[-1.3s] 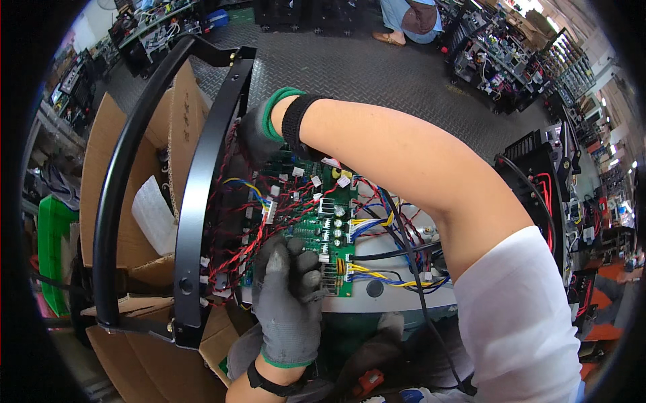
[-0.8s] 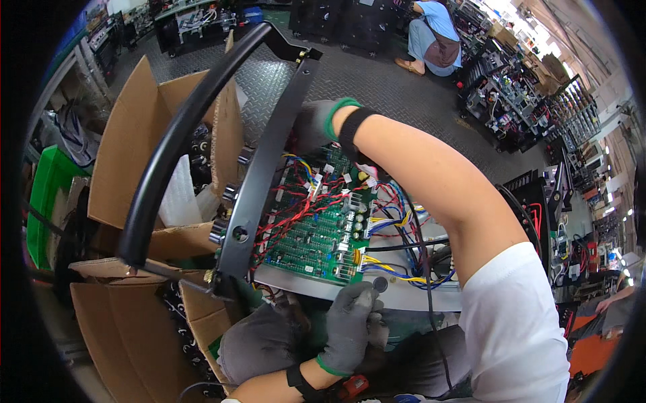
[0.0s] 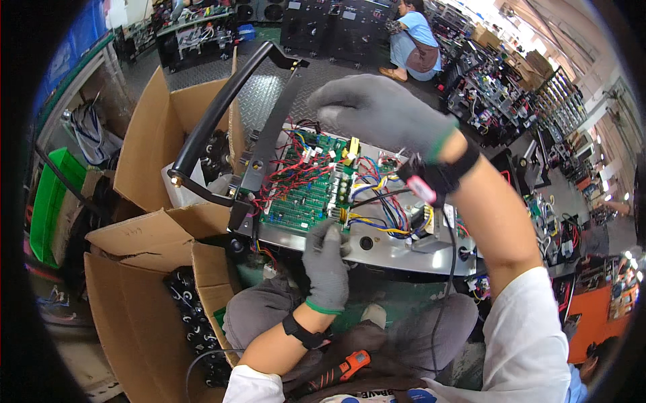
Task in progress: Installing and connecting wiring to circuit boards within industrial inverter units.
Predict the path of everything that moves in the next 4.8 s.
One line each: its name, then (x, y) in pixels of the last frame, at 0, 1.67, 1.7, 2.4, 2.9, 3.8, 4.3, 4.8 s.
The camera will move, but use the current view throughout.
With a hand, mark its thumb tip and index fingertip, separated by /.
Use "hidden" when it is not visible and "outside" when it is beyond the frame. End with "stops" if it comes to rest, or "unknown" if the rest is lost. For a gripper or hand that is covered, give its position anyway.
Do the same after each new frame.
multicolored wire bundle with white connector: (266, 258) (275, 264) (273, 265) (290, 254) (293, 246) (263, 232) (273, 207) (283, 194)
left hand: (332, 227)/(331, 220) (258, 247)/(269, 245) (259, 250)/(270, 248) (266, 253)/(278, 252) (279, 247)/(296, 240) (281, 233)/(280, 229) (266, 233)/(249, 221) (262, 212)/(267, 204)
right hand: (331, 118)/(321, 104) (356, 272)/(352, 260) (355, 273)/(350, 261) (306, 274)/(304, 256) (316, 274)/(303, 248) (290, 243)/(287, 220) (282, 206)/(284, 194) (293, 193)/(286, 184)

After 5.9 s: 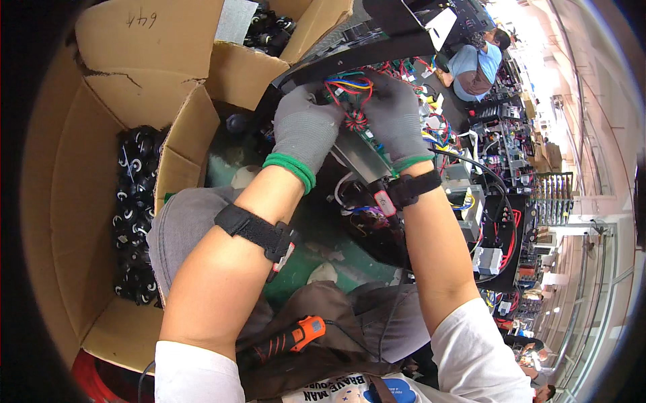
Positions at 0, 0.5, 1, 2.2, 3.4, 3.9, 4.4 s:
black inverter unit with open chassis: (434, 151) (434, 151) (434, 151) (434, 151) (434, 151) (434, 151) (434, 178)
multicolored wire bundle with white connector: (349, 85) (326, 101) (299, 98) (297, 93) (285, 66) (277, 55) (303, 71)
left hand: (343, 105)/(325, 95) (321, 106)/(320, 102) (302, 93)/(306, 89) (297, 117)/(298, 112) (301, 77)/(300, 80) (285, 98)/(279, 87) (336, 130)/(334, 125)
right hand: (361, 93)/(358, 78) (345, 110)/(347, 106) (330, 109)/(333, 107) (393, 167)/(389, 143) (382, 230)/(378, 213) (395, 234)/(394, 216) (518, 269)/(531, 262)

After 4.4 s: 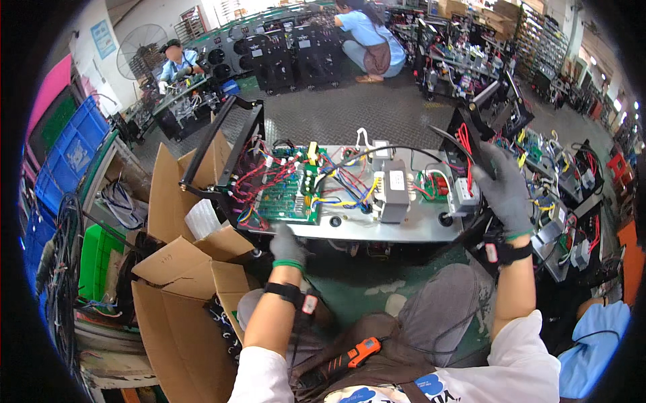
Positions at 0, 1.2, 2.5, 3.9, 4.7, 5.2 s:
black inverter unit with open chassis: (353, 191) (310, 128) (263, 99) stops
orange and gray electric screwdriver: (341, 363) (341, 363) (369, 329) (504, 377) (498, 310) (514, 303)
black inverter unit with open chassis: (550, 230) (550, 230) (550, 230) (550, 230) (531, 205) (531, 204)
left hand: (287, 223)/(288, 220) (354, 173)/(350, 163) (312, 173)/(313, 167) (455, 238)/(463, 242) (473, 194)/(473, 198) (477, 188)/(476, 195)
right hand: (480, 171)/(490, 148) (367, 147)/(381, 126) (347, 338)/(357, 337) (483, 384)/(474, 378) (464, 333)/(469, 317) (481, 327)/(483, 312)

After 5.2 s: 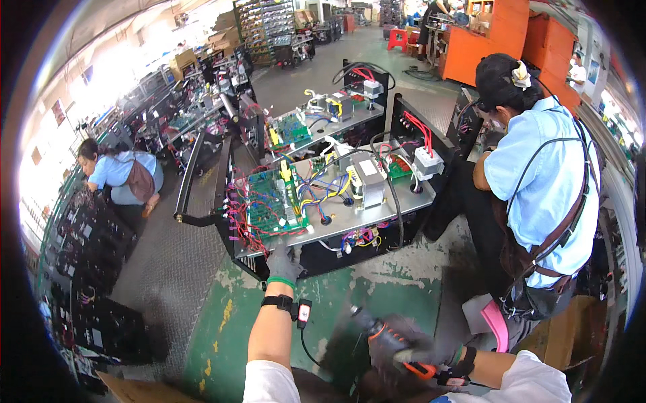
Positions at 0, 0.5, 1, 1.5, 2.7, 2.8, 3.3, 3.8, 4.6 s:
orange and gray electric screwdriver: (394, 345) (458, 280) (418, 346) (391, 365) (384, 381) (384, 382) (397, 382) (460, 402) (374, 226)
black inverter unit with open chassis: (331, 199) (293, 230) (232, 274) (178, 317) (177, 319) (173, 313) (171, 292) (165, 301) (163, 307)
black inverter unit with open chassis: (318, 121) (318, 121) (318, 121) (318, 121) (318, 121) (318, 121) (318, 121) (318, 121) (320, 135)
left hand: (279, 236)/(285, 239) (250, 284)/(254, 283) (197, 328)/(203, 326) (232, 328)/(221, 329) (222, 325)/(209, 326) (220, 315)/(209, 318) (198, 347)/(193, 345) (235, 296)/(233, 290) (267, 178)/(253, 175)
right hand: (400, 357)/(389, 338) (465, 276)/(451, 271) (431, 328)/(421, 316) (412, 338)/(403, 327) (404, 345)/(392, 344) (405, 347)/(393, 347) (416, 343)/(401, 347) (431, 354)/(416, 349) (387, 275)/(377, 289)

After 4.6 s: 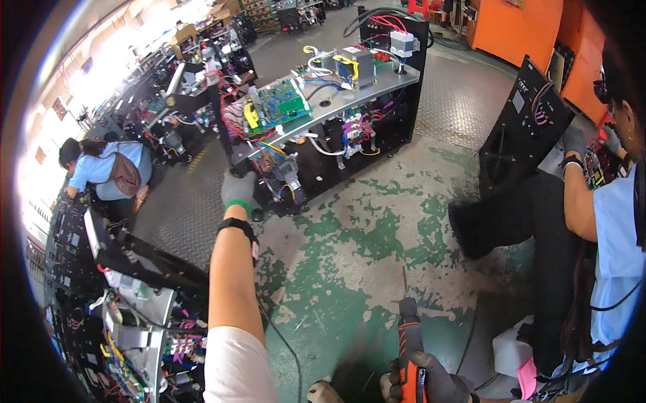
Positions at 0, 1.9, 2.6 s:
orange and gray electric screwdriver: (411, 353) (442, 386) outside
black inverter unit with open chassis: (323, 111) (280, 302) (226, 400)
left hand: (250, 174)/(234, 169) (310, 328)/(260, 328) (168, 377)/(145, 363)
right hand: (414, 357)/(396, 370) (468, 369)/(436, 373) outside

